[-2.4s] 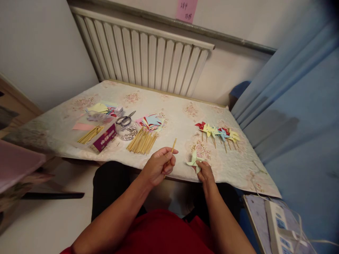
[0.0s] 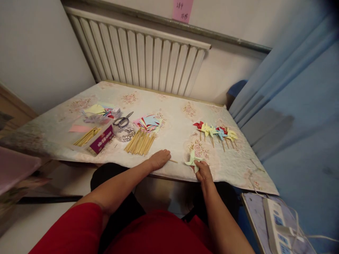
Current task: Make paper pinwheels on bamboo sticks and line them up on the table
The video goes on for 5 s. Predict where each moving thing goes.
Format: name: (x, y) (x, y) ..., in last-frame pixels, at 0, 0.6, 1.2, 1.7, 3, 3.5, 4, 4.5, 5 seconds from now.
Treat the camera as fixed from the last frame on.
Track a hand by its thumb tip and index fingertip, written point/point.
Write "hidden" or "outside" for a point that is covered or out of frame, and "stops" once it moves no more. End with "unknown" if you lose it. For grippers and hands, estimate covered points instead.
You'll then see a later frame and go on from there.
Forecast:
pale green paper pinwheel head: (192, 161) (192, 161) (192, 161) (193, 161) (193, 161) (193, 161) (187, 164) (177, 169) (180, 170)
bamboo stick: (172, 161) (171, 151) (170, 152) (171, 152) (170, 153) (169, 153) (170, 154) (174, 158) (177, 159)
left hand: (167, 159)/(168, 161) (173, 156)/(171, 154) (171, 154)/(171, 155) (172, 156)/(171, 157) (174, 158)/(168, 159) (171, 156)/(166, 159) (172, 158)/(168, 159) (175, 165)/(172, 164) (176, 166)/(172, 166)
right hand: (194, 161)/(198, 162) (194, 161)/(198, 162) (194, 161)/(199, 163) (194, 161)/(198, 163) (194, 161)/(199, 163) (194, 161)/(198, 162) (189, 162)/(192, 161) (180, 166)/(180, 168) (182, 167)/(180, 168)

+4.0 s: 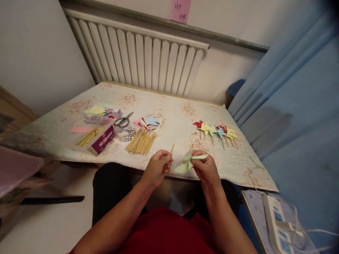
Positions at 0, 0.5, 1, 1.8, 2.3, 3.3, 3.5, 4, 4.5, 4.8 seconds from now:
pale green paper pinwheel head: (188, 162) (179, 166) (181, 167) (181, 165) stops
bamboo stick: (171, 152) (175, 155) (178, 157) stops
left hand: (173, 156)/(169, 157) (176, 162)/(173, 161) (177, 164)/(173, 163) (179, 164)/(175, 164) stops
right hand: (190, 160)/(193, 158) (181, 163)/(181, 165) (183, 164)/(181, 164) (183, 163)/(182, 162) stops

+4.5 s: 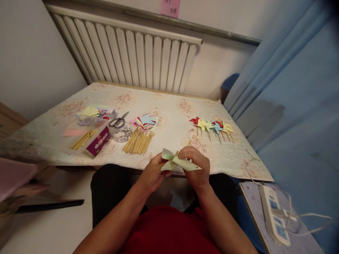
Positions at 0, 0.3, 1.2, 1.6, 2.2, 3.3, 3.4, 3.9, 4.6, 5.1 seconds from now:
pale green paper pinwheel head: (176, 162) (175, 162) (173, 158) (174, 158) (177, 156) (171, 147) (172, 147) (174, 150) (171, 147) (173, 148)
bamboo stick: (176, 154) (176, 154) hidden hidden hidden (167, 161) (168, 162) (170, 165) stops
right hand: (180, 158)/(179, 161) (179, 158)/(179, 161) (177, 157)/(181, 153) (178, 157)/(181, 152) (181, 154)/(183, 151) (180, 155)/(183, 153) (180, 155)/(183, 154) (183, 152)/(184, 153) (175, 161)/(176, 166) (172, 158)/(174, 164)

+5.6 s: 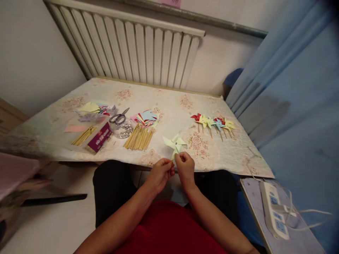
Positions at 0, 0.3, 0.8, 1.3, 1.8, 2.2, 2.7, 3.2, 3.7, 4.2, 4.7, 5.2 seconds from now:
pale green paper pinwheel head: (175, 144) (176, 144) (175, 145) (169, 141) (176, 140) (185, 135) (188, 120) (188, 115) stops
bamboo stick: (173, 162) (173, 162) (173, 162) (169, 157) (176, 153) (187, 147) (188, 128) (189, 122) stops
left hand: (175, 163)/(171, 165) (175, 164)/(172, 165) (175, 164)/(172, 164) (172, 159)/(170, 160) (180, 157)/(177, 159) (169, 150)/(169, 152) (165, 147)/(167, 148) stops
right hand: (177, 155)/(178, 161) (177, 155)/(179, 160) (178, 154)/(178, 159) (170, 166)/(170, 169) (175, 163)/(175, 166) (188, 155)/(187, 156) (191, 135)/(188, 135) (190, 127)/(190, 127) stops

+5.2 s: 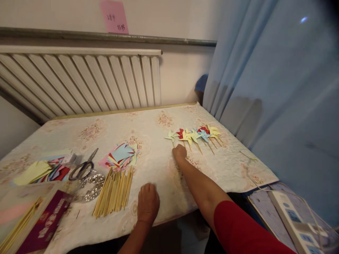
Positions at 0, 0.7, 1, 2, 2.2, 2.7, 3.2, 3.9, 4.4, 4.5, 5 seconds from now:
light blue slit paper square: (122, 152) (122, 152) (122, 152) (122, 152) (122, 152) (122, 152) (122, 152) (121, 154) (122, 154) (122, 153) (127, 144)
left hand: (153, 191)/(155, 191) (154, 191)/(155, 191) (153, 191)/(155, 191) (151, 201)/(154, 199) (148, 203)/(152, 201) (149, 195)/(150, 196) (147, 193)/(150, 195) stops
right hand: (177, 149)/(177, 148) (175, 148)/(177, 148) (175, 153)/(176, 154) (167, 183)/(169, 184) (167, 183)/(169, 185) (167, 183)/(168, 185) (157, 172)/(158, 176) (121, 163)/(119, 163) (121, 157)/(122, 159) (122, 154)/(123, 156) (127, 143)/(128, 144)

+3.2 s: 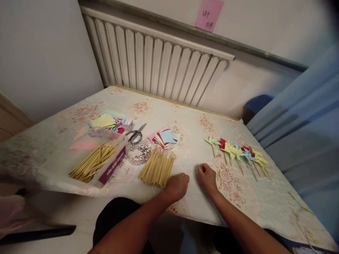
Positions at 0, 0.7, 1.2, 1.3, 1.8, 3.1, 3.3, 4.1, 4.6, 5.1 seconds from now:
light blue slit paper square: (168, 136) (166, 135) (166, 135) (166, 135) (175, 129) (187, 161) (189, 164) (190, 165) (196, 161) (194, 162)
left hand: (187, 181)/(186, 184) (186, 181)/(187, 185) (187, 181)/(188, 185) (187, 181)/(188, 184) (186, 179)/(188, 183) (184, 162)/(185, 161) (186, 164)/(187, 164) (181, 160)/(182, 165) (185, 172)/(191, 169) (187, 169)/(188, 166)
right hand: (200, 166)/(199, 170) (168, 143)/(165, 142) (169, 138)/(168, 140) (171, 136)/(170, 137) (181, 128)/(180, 129) (192, 166)/(193, 163) (191, 166)/(193, 163) (192, 166)/(194, 162) (197, 164)/(200, 159) (196, 164)/(198, 161)

